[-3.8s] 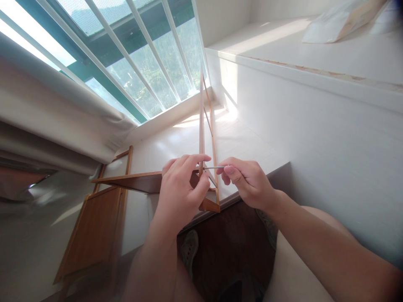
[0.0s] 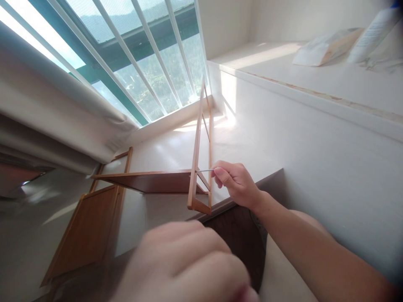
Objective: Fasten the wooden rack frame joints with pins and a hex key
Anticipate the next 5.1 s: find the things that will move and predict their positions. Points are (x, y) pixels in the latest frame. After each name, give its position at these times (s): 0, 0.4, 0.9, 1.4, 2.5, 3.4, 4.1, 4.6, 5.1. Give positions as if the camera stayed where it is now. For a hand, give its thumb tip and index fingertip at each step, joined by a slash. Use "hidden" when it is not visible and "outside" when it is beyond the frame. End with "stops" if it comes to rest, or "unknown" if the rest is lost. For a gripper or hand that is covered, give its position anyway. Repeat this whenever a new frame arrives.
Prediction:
left hand: (211, 242)/(217, 254) (192, 182)/(190, 158) (197, 180)/(205, 165) stops

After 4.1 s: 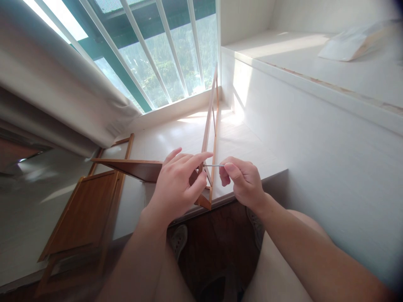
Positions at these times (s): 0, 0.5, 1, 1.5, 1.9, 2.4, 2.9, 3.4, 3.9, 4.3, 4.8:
right hand: (226, 164)/(224, 182) (226, 163)/(225, 182) (226, 162)/(225, 182) (226, 162)/(225, 183) (222, 163)/(222, 188) (220, 163)/(216, 174) (224, 165)/(217, 164) (224, 168)/(217, 168) (225, 170)/(219, 172) (225, 174)/(215, 170) (224, 171)/(216, 170)

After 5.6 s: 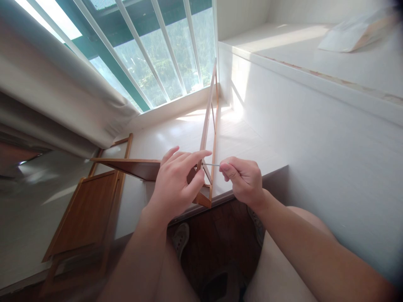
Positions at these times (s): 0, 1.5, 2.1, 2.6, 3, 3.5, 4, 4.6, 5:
right hand: (223, 166)/(225, 180) (224, 161)/(223, 180) (223, 160)/(225, 180) (227, 159)/(228, 179) (224, 165)/(225, 175) (222, 169)/(221, 174) (221, 168)/(222, 176) (223, 158)/(226, 182) (221, 156)/(228, 181)

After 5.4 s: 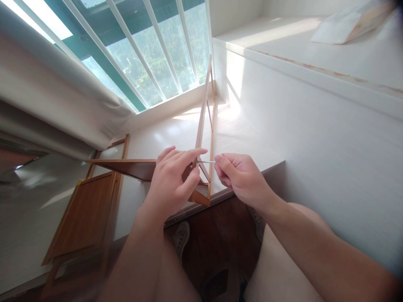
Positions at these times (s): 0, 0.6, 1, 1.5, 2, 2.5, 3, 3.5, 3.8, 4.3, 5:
right hand: (215, 155)/(223, 179) (216, 165)/(214, 168) (217, 166)/(213, 168) (218, 166)/(216, 167) (219, 165)/(219, 172) (217, 165)/(216, 170) (219, 166)/(213, 168) (218, 168)/(213, 167) (225, 163)/(218, 163) (219, 165)/(210, 161) (219, 168)/(210, 160)

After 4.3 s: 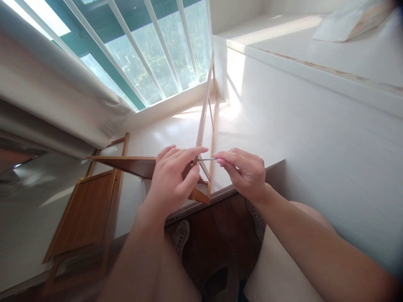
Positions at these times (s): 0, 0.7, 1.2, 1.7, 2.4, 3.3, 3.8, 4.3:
right hand: (220, 163)/(211, 159) (220, 166)/(211, 158) (218, 162)/(213, 162) (218, 164)/(216, 168) (218, 163)/(220, 174) (219, 159)/(222, 178) (220, 160)/(223, 177) (218, 165)/(219, 172)

